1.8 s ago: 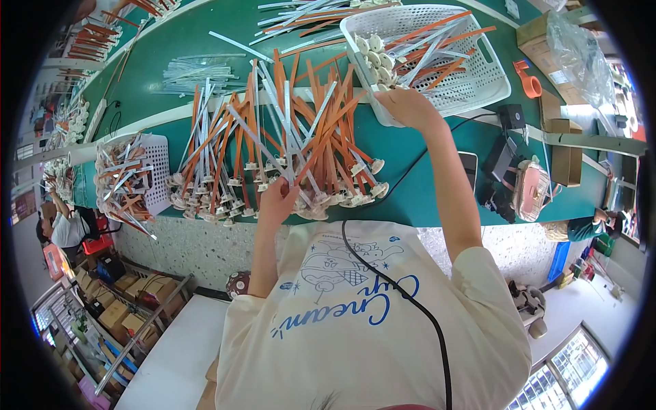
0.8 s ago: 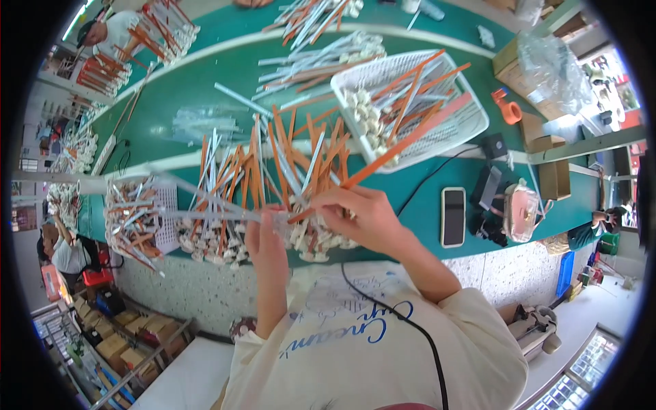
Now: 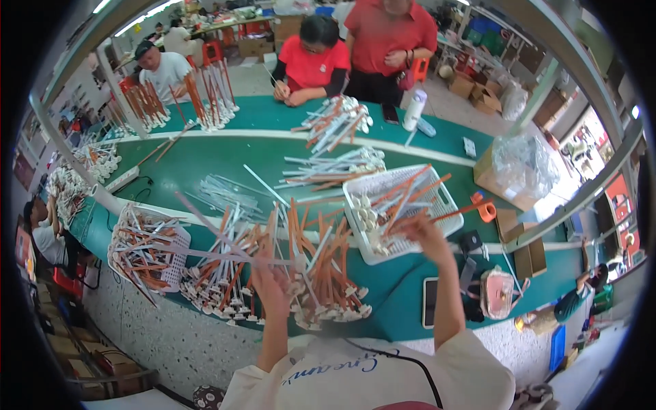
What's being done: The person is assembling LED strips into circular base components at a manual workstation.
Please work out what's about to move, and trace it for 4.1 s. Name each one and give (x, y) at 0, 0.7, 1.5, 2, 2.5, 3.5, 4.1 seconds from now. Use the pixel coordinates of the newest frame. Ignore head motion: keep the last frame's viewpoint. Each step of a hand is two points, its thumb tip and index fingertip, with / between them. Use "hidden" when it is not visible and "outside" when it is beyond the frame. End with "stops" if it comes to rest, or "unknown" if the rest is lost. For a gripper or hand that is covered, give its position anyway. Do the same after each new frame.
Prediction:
orange-backed LED strip with round base: (436, 218) (418, 221) (382, 206) stops
white LED strip with round base: (226, 238) (243, 247) (359, 241) (412, 234) (415, 222) hidden hidden
white LED strip with round base: (220, 255) (248, 257) (353, 228) (332, 235) (317, 233) (409, 223) (409, 223)
orange-backed LED strip with round base: hidden hidden hidden hidden hidden (267, 257) (298, 255)
left hand: (261, 259)/(269, 252) (266, 268)/(276, 265) (356, 278)/(366, 286) (336, 277)/(346, 281) (311, 268)/(327, 273) (272, 289)/(259, 284) (291, 291)/(291, 278)
right hand: (408, 231)/(407, 228) (402, 233)/(401, 236) (376, 271)/(369, 267) (405, 239)/(401, 240) (407, 230)/(414, 230) (436, 212)/(452, 209) (372, 279)/(367, 264)

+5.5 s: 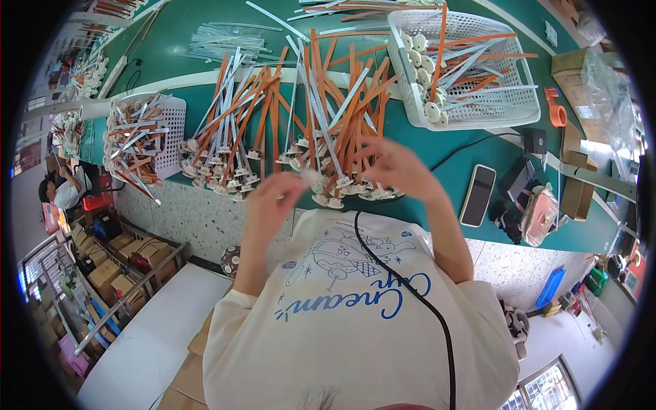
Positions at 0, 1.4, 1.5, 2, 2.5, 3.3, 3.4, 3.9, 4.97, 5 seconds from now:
orange-backed LED strip with round base: (343, 143) (479, 88) (487, 88) (485, 91) (485, 91) hidden hidden hidden hidden hidden
orange-backed LED strip with round base: hidden (312, 28) (388, 12) hidden hidden hidden hidden hidden hidden hidden
white LED strip with round base: hidden hidden hidden hidden (238, 96) (480, 72) (479, 72) hidden hidden hidden
orange-backed LED strip with round base: hidden hidden hidden (262, 141) (262, 141) (262, 141) (262, 141) (262, 135) (279, 129) (278, 130)
left hand: (300, 187)/(298, 181) (291, 124)/(290, 93) (366, 82)/(366, 56) (359, 87)/(353, 63) (232, 144)/(232, 136) (305, 160)/(290, 149) (305, 161)/(288, 150) (264, 159)/(261, 158) (286, 175)/(277, 169) (287, 175)/(279, 170)
right hand: (374, 168)/(367, 150) (461, 84)/(462, 76) (453, 88)/(453, 75) (461, 119)/(463, 103) (459, 116)/(461, 102) (495, 58)/(491, 57) (491, 62)/(497, 61) (484, 116)/(494, 103) (480, 54)/(480, 56) (480, 55)/(481, 57)

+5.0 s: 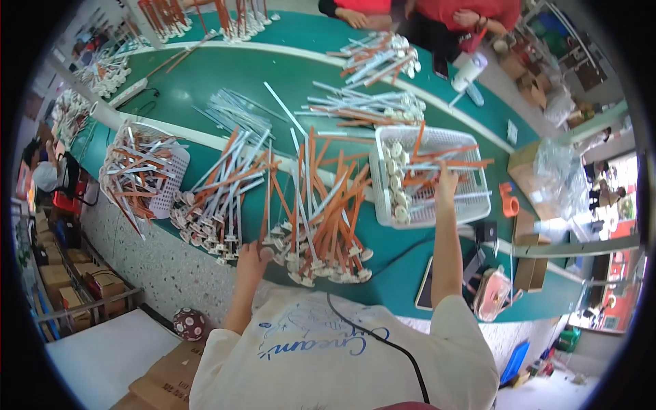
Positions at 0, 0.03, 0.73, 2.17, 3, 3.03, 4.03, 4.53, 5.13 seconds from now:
orange-backed LED strip with round base: (265, 210) (265, 211) (384, 195) (443, 170) hidden hidden hidden hidden hidden
white LED strip with round base: (270, 190) (270, 190) (270, 190) (444, 188) (431, 211) (431, 211) hidden hidden hidden
white and orange LED strip with round base: hidden hidden (262, 211) (264, 212) (300, 268) (299, 264) (399, 228) (396, 250) (405, 260)
left hand: (264, 252)/(256, 245) (264, 252)/(258, 247) (334, 265)/(335, 256) (266, 255)/(259, 245) (295, 304)/(296, 282) (304, 312)/(311, 292) (321, 270)/(318, 256) (324, 250)/(311, 218) (331, 255)/(320, 233)
right hand: (444, 160)/(444, 162) (444, 161)/(445, 163) (356, 222)/(346, 224) (437, 180)/(429, 177) (319, 244)/(303, 260) (314, 247)/(298, 261) (353, 238)/(338, 232) (365, 240)/(351, 231) (361, 249)/(363, 241)

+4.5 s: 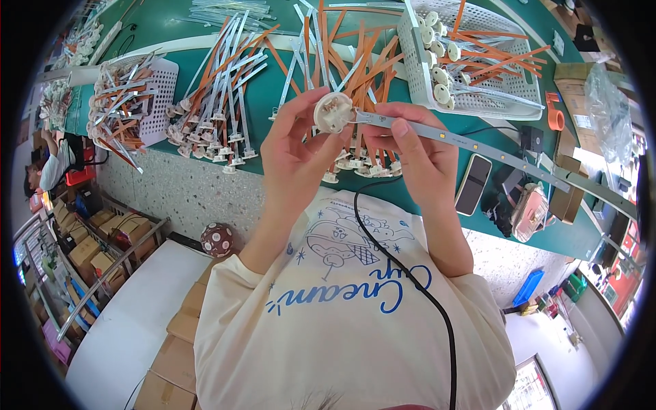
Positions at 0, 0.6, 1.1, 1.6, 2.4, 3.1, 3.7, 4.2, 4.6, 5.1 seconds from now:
white and orange LED strip with round base: (449, 138) (462, 153) (475, 160) (485, 162) (486, 185) (494, 190) (498, 206) (512, 162) (520, 139) (521, 146)
left hand: (346, 134)/(325, 91) (355, 141)/(338, 110) (356, 141)/(346, 120) (364, 138)/(358, 114) (367, 136)/(365, 100) (386, 139)/(380, 105) (387, 144)/(399, 105) (382, 126)/(376, 91) (379, 122)/(375, 72) (391, 120)/(401, 83)
right hand: (404, 119)/(383, 106) (399, 131)/(402, 120) (401, 133)/(409, 122) (408, 134)/(415, 121) (422, 140)/(437, 134) (443, 154)/(468, 137) (432, 163)/(470, 153) (448, 120)/(462, 109) (461, 106)/(460, 92) (468, 110)/(469, 96)

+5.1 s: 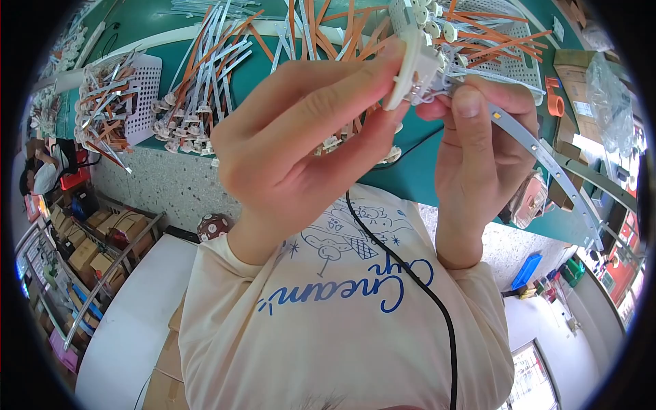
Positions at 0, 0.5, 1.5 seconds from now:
white and orange LED strip with round base: (531, 143) (535, 127) (492, 43)
left hand: (380, 110)/(390, 67) (374, 87)/(366, 24) (266, 106)/(254, 99)
right hand: (471, 98)/(471, 82) (473, 88)/(462, 55) (475, 42)/(482, 39)

